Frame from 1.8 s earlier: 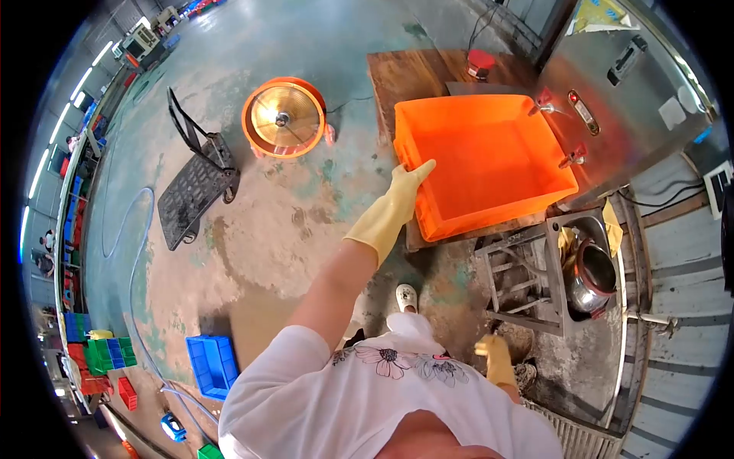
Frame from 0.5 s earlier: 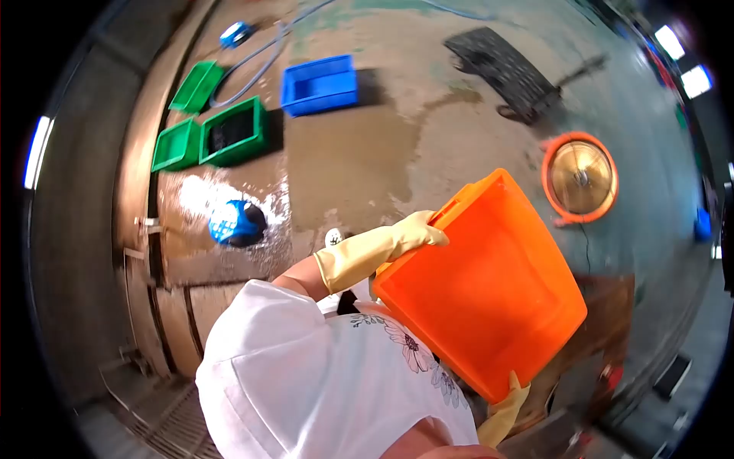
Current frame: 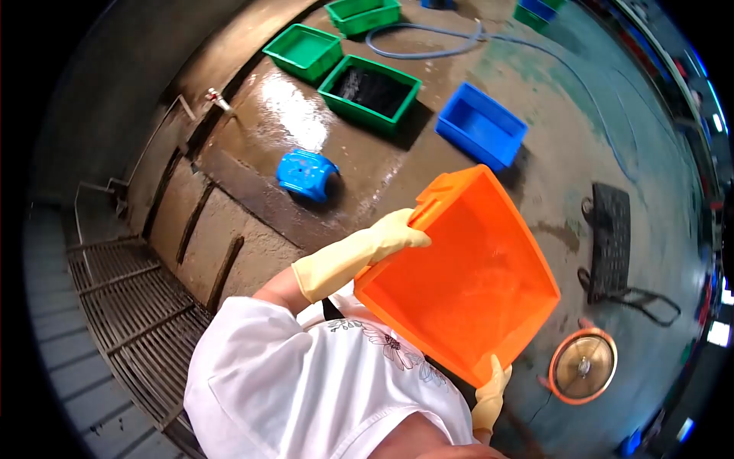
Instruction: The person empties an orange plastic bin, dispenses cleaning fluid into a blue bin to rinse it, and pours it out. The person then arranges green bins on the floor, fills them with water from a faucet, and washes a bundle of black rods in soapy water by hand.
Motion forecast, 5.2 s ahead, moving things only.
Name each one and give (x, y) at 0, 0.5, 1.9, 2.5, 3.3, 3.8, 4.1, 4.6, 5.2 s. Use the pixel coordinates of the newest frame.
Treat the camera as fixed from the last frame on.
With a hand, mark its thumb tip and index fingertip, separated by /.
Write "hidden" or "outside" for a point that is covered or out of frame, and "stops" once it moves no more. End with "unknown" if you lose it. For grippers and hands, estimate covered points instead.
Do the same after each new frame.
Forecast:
orange plastic bin: (459, 275) (381, 97) (376, 94) (370, 51) (387, 20) (397, 32) (427, 105) (565, 246) (593, 396)
left hand: (427, 245)/(434, 231) (325, 136)/(322, 130) (322, 100)/(329, 108) (308, 37)/(323, 50) (352, 3)/(349, 8) (355, 18)/(351, 34) (340, 69)/(326, 59) (305, 300)/(299, 310) (475, 156)/(463, 158)
right hand: (495, 356)/(499, 348) (456, 147)/(453, 144) (426, 112)/(429, 117) (415, 104)/(418, 113) (399, 131)/(395, 138) (430, 120)/(423, 127) (478, 147)/(478, 147) (545, 287)/(540, 282) (541, 418)/(540, 413)

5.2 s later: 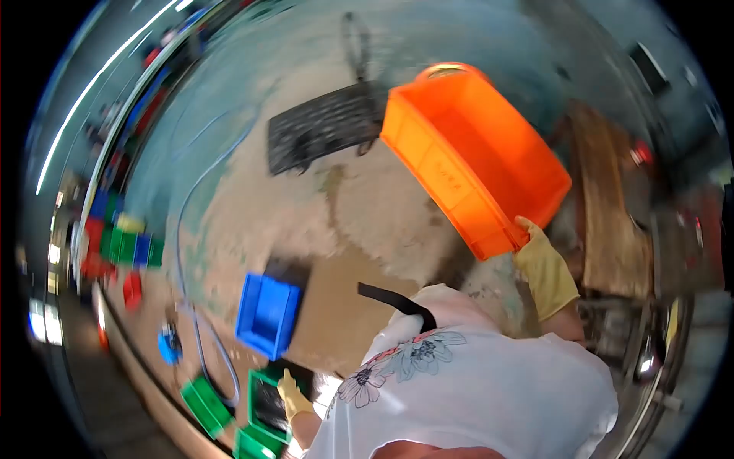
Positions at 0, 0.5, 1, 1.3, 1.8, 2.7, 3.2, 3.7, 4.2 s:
orange plastic bin: (476, 158) (619, 224) (619, 183) hidden hidden hidden hidden hidden hidden
blue plastic bin: (267, 314) (267, 314) (267, 314) (267, 314) (267, 314) (262, 317) (231, 325) (175, 280) (130, 262)
left hand: (286, 365)/(293, 370) (338, 277)/(336, 277) (359, 400)/(368, 406) (399, 416)/(404, 417) (341, 433)/(349, 432) (381, 399)/(394, 398) (334, 391)/(352, 388) (292, 409)/(302, 410) (174, 327)/(182, 330)
right hand: (521, 216)/(517, 212) (613, 283)/(613, 277) (495, 241)/(497, 246) (338, 226)/(345, 230) (280, 293)/(290, 292) (274, 285)/(282, 278) (241, 296)/(248, 289) (197, 260)/(205, 241) (154, 226)/(169, 215)

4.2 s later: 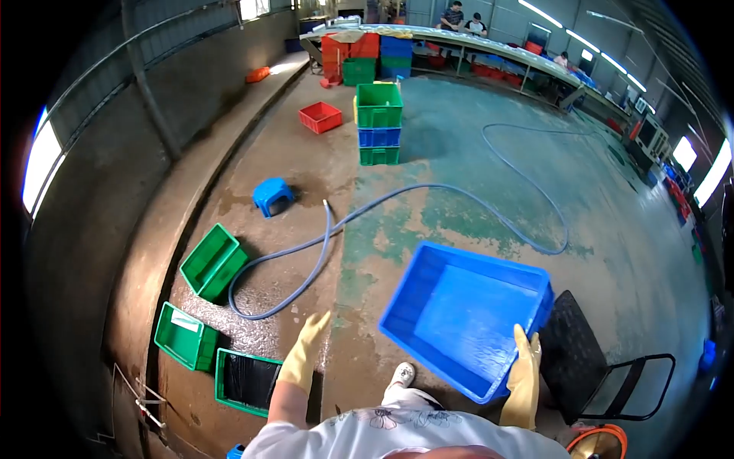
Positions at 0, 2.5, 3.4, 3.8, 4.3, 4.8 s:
blue plastic bin: (468, 318) (395, 159) (433, 131) (422, 102) (413, 82) (406, 68)
left hand: (329, 317)/(325, 313) (391, 152)/(386, 156) (429, 127)/(425, 133) (418, 99)/(419, 109) (422, 88)/(424, 94) (423, 75)/(425, 81)
right hand: (519, 329)/(523, 327) (520, 172)/(521, 176) (449, 85)/(449, 88) (436, 86)/(438, 89) (397, 87)/(396, 89) (403, 94)/(406, 98)

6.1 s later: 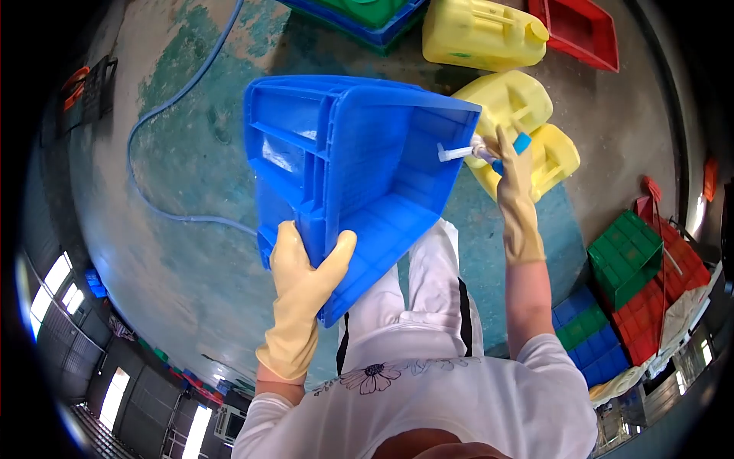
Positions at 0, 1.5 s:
blue plastic bin: (353, 184) (362, 168)
white jug pump with blue handle: (487, 150) (503, 160)
left hand: (345, 233)/(317, 231) (353, 207)/(320, 216)
right hand: (520, 136)/(510, 135) (516, 153)/(516, 163)

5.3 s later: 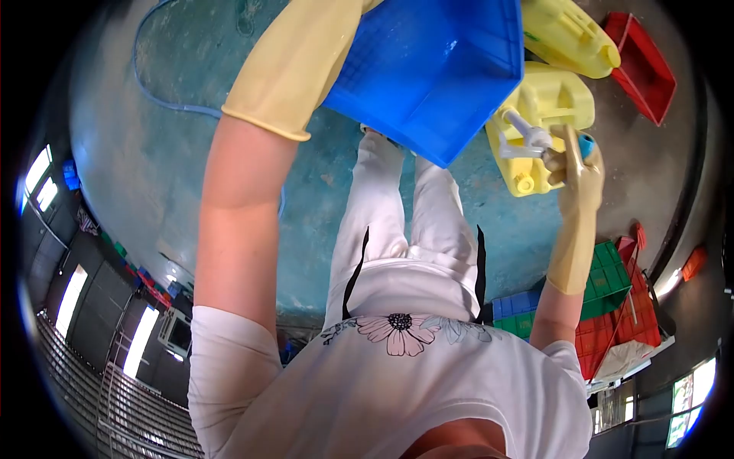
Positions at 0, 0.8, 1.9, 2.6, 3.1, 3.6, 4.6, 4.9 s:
blue plastic bin: hidden (407, 61) (416, 53) (442, 53) (410, 64) (416, 62) (441, 53) (413, 59)

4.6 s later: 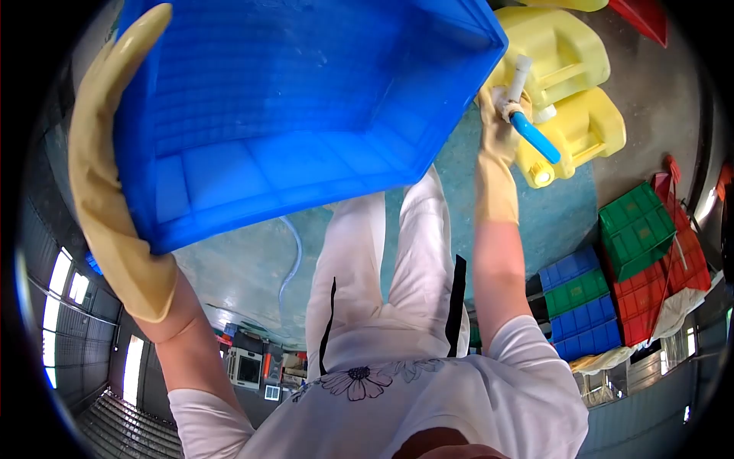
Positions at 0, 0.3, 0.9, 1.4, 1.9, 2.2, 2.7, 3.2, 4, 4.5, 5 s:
blue plastic bin: (304, 111) (303, 108) (262, 141) (261, 147) (249, 173) (255, 152) (221, 174) (336, 83) (283, 119) (290, 113) (277, 114)
white jug pump with blue handle: (517, 116) (517, 114) (516, 105) (507, 105) (517, 119) (546, 181) (541, 139) (539, 150) (549, 166) (526, 123) (543, 168)
left hand: (170, 89)/(173, 20) (179, 16)/(171, 18) (162, 10)/outside (154, 27)/(179, 16) (137, 12)/outside outside (107, 35)/outside unknown
right hand: (506, 102)/(513, 94) (582, 141)/(582, 138) (490, 58)/(488, 54) (522, 106)/(538, 78) (528, 153)/(534, 128) (558, 239)/(584, 215) (556, 185)/(577, 169) (546, 198)/(561, 186) (558, 242)/(575, 249) (534, 155)/(543, 174) (559, 246)/(578, 259)

